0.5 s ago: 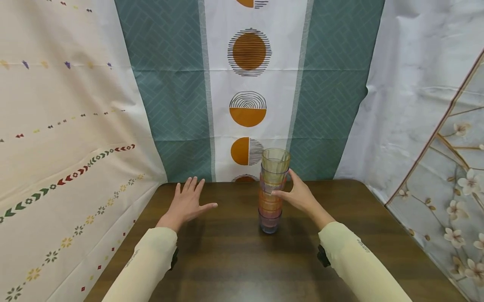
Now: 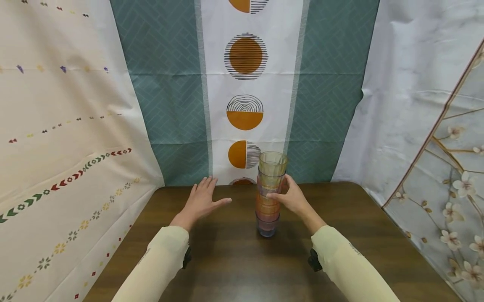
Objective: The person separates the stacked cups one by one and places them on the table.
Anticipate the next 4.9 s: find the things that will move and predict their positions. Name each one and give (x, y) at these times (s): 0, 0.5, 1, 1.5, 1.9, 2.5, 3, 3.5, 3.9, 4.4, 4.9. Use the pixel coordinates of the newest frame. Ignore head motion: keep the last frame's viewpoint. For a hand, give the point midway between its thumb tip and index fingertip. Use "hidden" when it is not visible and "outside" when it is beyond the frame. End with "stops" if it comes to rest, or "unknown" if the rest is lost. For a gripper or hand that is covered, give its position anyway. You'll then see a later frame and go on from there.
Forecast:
yellow translucent cup: (272, 167) (272, 167) (272, 167) (272, 167) (272, 167) (265, 144) (229, 140) (213, 158) (217, 175) (221, 193) (224, 202)
left hand: (221, 188) (239, 169) (258, 158) (267, 161) (269, 161) (258, 135) (222, 129) (206, 149) (211, 168) (215, 187) (218, 196)

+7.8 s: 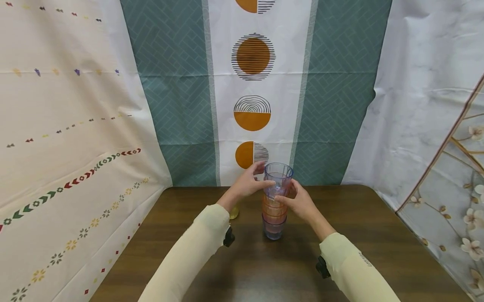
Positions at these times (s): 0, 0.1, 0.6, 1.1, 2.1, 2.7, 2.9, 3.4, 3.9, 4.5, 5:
blue translucent cup: (278, 179) (278, 179) (278, 178) (278, 179) (275, 162) (248, 156) (239, 156) (217, 161) (203, 171) (199, 186) (200, 195)
left hand: (267, 171) (269, 172) (272, 173) (272, 172) (266, 154) (240, 148) (232, 148) (210, 155) (196, 164) (191, 180) (193, 191)

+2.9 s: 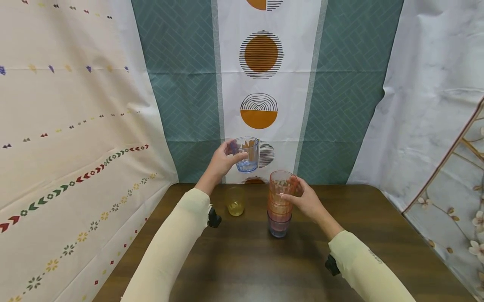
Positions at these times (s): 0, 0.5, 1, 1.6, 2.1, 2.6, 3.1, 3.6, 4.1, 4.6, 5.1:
blue translucent cup: (247, 154) (224, 159) (208, 168) (203, 183) (205, 191) (207, 197) (209, 200) (209, 201) stops
left hand: (239, 146) (217, 152) (203, 161) (198, 177) (200, 187) (202, 193) (204, 197) (202, 198) (199, 177) (223, 163) (251, 167)

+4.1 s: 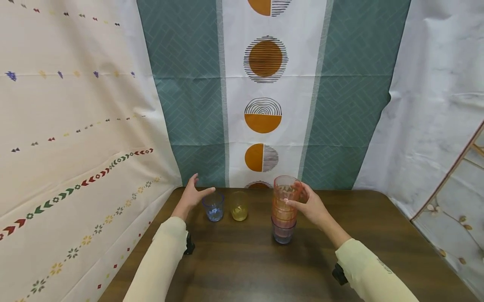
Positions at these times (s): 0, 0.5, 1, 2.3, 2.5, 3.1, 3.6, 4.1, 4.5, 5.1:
pink translucent cup: (286, 190) (286, 190) (286, 190) (285, 190) (285, 190) (285, 189) (279, 173) (254, 168) (243, 177) (238, 192)
left hand: (202, 181) (227, 167) (255, 171) (282, 187) (282, 186) (281, 184) (272, 166) (247, 161) (236, 171) (230, 187)

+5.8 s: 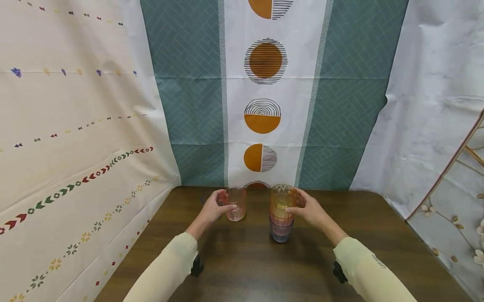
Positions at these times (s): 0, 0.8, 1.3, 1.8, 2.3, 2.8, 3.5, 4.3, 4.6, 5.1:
pink translucent cup: (235, 205) (235, 218) (237, 222) (238, 223) (236, 225) (231, 222) stops
left hand: (228, 198) (230, 212) (229, 217) (230, 219) (229, 218) (226, 206) (245, 192) (275, 196) stops

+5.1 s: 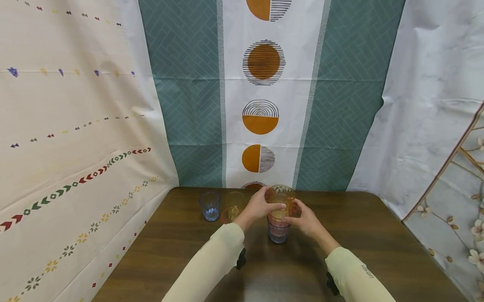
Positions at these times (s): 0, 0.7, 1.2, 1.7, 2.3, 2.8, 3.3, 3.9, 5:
yellow translucent cup: (280, 200) (280, 199) (275, 185) (251, 182) (224, 186) (211, 198) (204, 209) (203, 218) (204, 224)
left hand: (277, 197) (276, 192) (269, 178) (244, 174) (215, 181) (203, 192) (196, 204) (195, 214) (197, 219)

